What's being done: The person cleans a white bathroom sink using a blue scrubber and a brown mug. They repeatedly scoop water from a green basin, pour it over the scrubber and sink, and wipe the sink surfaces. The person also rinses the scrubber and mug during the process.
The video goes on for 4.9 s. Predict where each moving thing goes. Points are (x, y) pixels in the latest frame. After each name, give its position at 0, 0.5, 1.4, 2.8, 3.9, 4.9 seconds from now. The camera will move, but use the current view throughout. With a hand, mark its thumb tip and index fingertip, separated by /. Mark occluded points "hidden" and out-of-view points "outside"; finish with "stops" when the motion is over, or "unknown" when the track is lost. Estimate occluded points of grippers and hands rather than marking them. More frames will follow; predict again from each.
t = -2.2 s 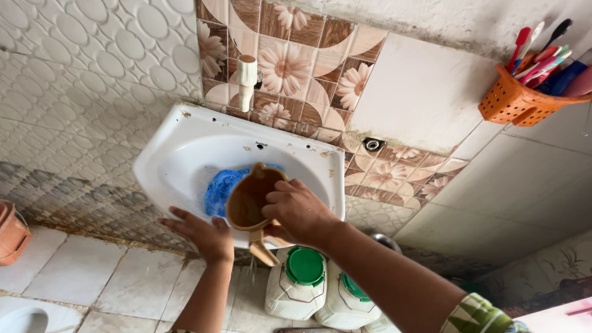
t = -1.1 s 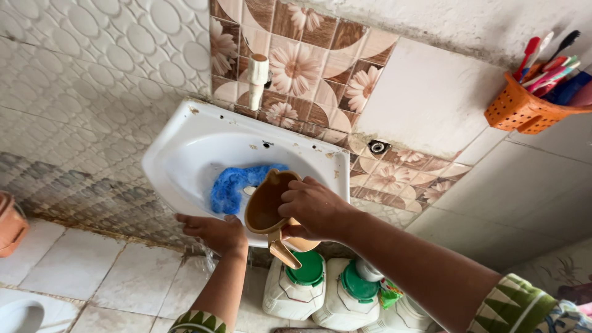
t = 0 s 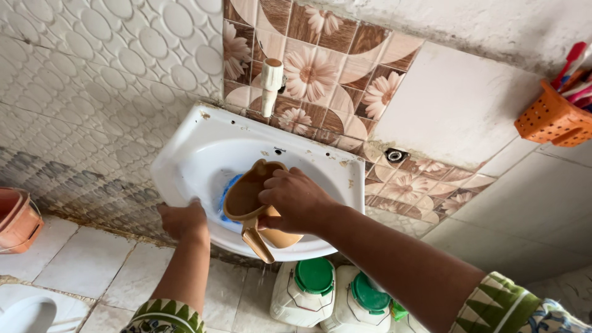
brown plastic mug: (261, 203) (273, 217) (249, 203) (234, 191) (253, 171) (215, 154)
left hand: (197, 203)/(171, 206) (213, 215)/(163, 210) (190, 198)/(152, 181) (188, 187)/(147, 158) (188, 176)/(168, 139) (195, 159)/(188, 126)
right hand: (260, 229)/(271, 212) (266, 241)/(271, 220) (242, 225)/(249, 204) (227, 209)/(236, 190) (247, 186)/(255, 170) (203, 162)/(214, 147)

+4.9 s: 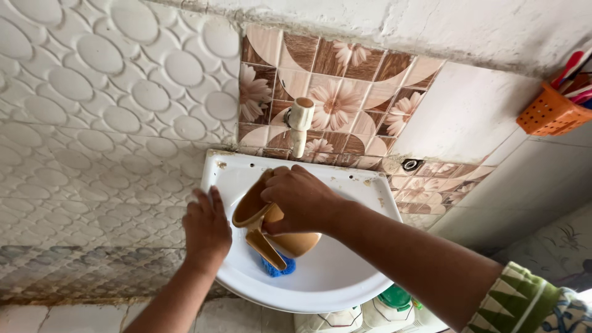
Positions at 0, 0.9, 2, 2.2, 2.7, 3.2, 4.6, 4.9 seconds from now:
brown plastic mug: (276, 217) (288, 212) (259, 210) (265, 206) (294, 204) (290, 202) (297, 223) (271, 208)
left hand: (221, 214)/(210, 181) (227, 229)/(194, 189) (229, 171)/(220, 150) (241, 173)/(211, 157) (261, 202)/(273, 182) (256, 176)/(266, 172) (278, 199)/(282, 210) (239, 183)/(256, 188)
right hand: (266, 230)/(270, 209) (278, 222)/(285, 204) (254, 225)/(260, 200) (260, 221)/(268, 197) (285, 214)/(287, 193) (283, 201)/(291, 185) (284, 212)/(285, 213) (292, 259)/(306, 199)

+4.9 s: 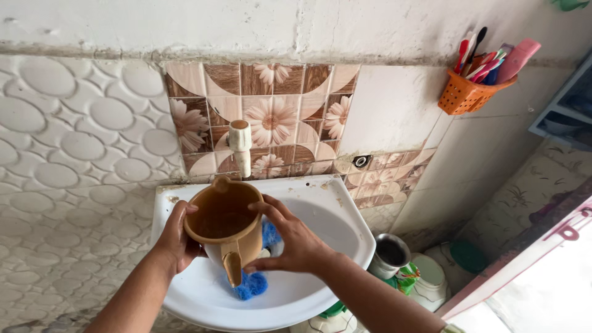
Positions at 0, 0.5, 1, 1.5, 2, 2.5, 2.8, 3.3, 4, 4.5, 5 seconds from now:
brown plastic mug: (226, 225) (271, 235) (249, 208) (322, 220) (340, 215) (286, 211) (338, 207) (269, 215) (259, 225) (240, 217) (238, 231)
left hand: (193, 208)/(214, 210) (199, 233)/(181, 204) (208, 224)/(211, 192) (226, 217)/(202, 188) (223, 216)/(242, 198) (232, 212)/(234, 212) (205, 208)/(204, 208) (211, 222)/(208, 225) (210, 231)/(210, 233) (225, 221)/(231, 198) (222, 211)/(232, 215)
right hand: (248, 268)/(252, 208) (261, 233)/(277, 206) (231, 199)/(252, 192) (308, 213)/(326, 196) (336, 209)/(348, 190) (280, 216)/(297, 193) (334, 209)/(344, 189) (266, 228)/(281, 202) (252, 243)/(263, 212) (258, 205)/(266, 206) (281, 202)/(271, 209)

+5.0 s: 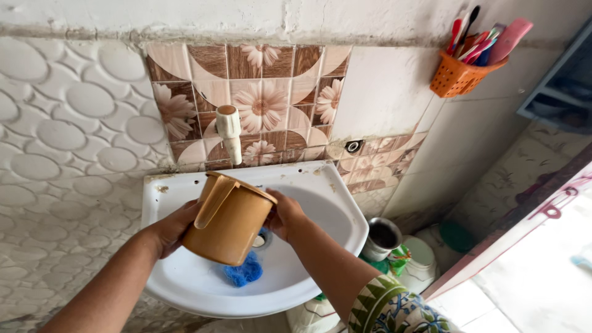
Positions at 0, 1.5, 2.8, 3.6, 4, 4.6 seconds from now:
brown plastic mug: (227, 220) (205, 198) (300, 198) (280, 228) (304, 239) (322, 237)
left hand: (210, 201)/(220, 203) (204, 196)/(187, 179) (215, 209)/(205, 200) (194, 212)/(194, 226) (192, 219)/(189, 223) (226, 213)/(223, 217)
right hand: (270, 190)/(260, 197) (259, 153)/(255, 158) (302, 190)/(294, 175) (276, 228)/(268, 198) (284, 249)/(282, 223) (306, 258)/(315, 219)

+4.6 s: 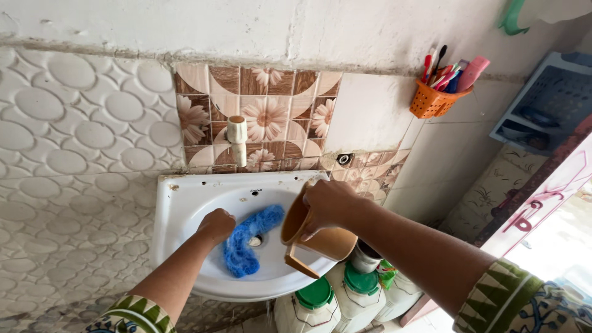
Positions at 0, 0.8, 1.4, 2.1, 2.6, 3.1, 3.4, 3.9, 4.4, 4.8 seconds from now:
brown plastic mug: (318, 229) (358, 254) (459, 282) (459, 248) (411, 224) (405, 214) (415, 224) (389, 196) (369, 215) (409, 219)
left hand: (231, 216)/(228, 220) (252, 246)/(253, 251) (332, 242)/(326, 228) (334, 223)/(324, 196) (338, 228)/(333, 194) stops
right hand: (304, 246)/(313, 215) (356, 272)/(358, 239) (461, 296)/(468, 278) (461, 262)/(461, 248) (396, 227)/(398, 220) (404, 224)/(408, 213) (392, 228)/(397, 213) (383, 207)/(390, 204) (368, 230)/(364, 212) (410, 228)/(415, 217)

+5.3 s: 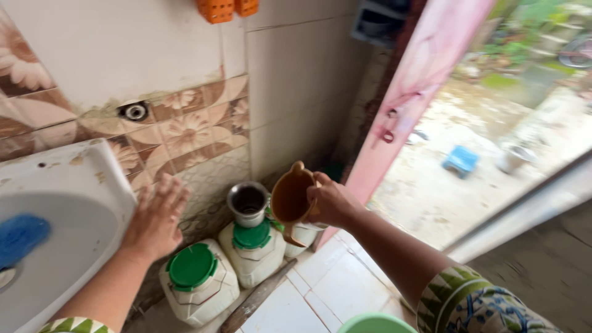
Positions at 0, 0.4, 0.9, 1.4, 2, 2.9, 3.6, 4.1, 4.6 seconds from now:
brown plastic mug: (298, 198) (363, 247) outside outside outside outside (396, 257) (284, 241) (254, 264)
left hand: (177, 228)/(189, 183) (288, 222)/(306, 196) (381, 284)/(400, 269) (386, 325)/(398, 311) (371, 325)/(384, 316) (369, 312)/(377, 296) (383, 229)/(379, 243) (250, 226)/(258, 242) (214, 255)/(226, 269)
right hand: (301, 222)/(309, 204) (371, 275)/(379, 256) outside outside outside outside (403, 278)/(423, 275) (272, 223)/(277, 226) (219, 282)/(225, 277)

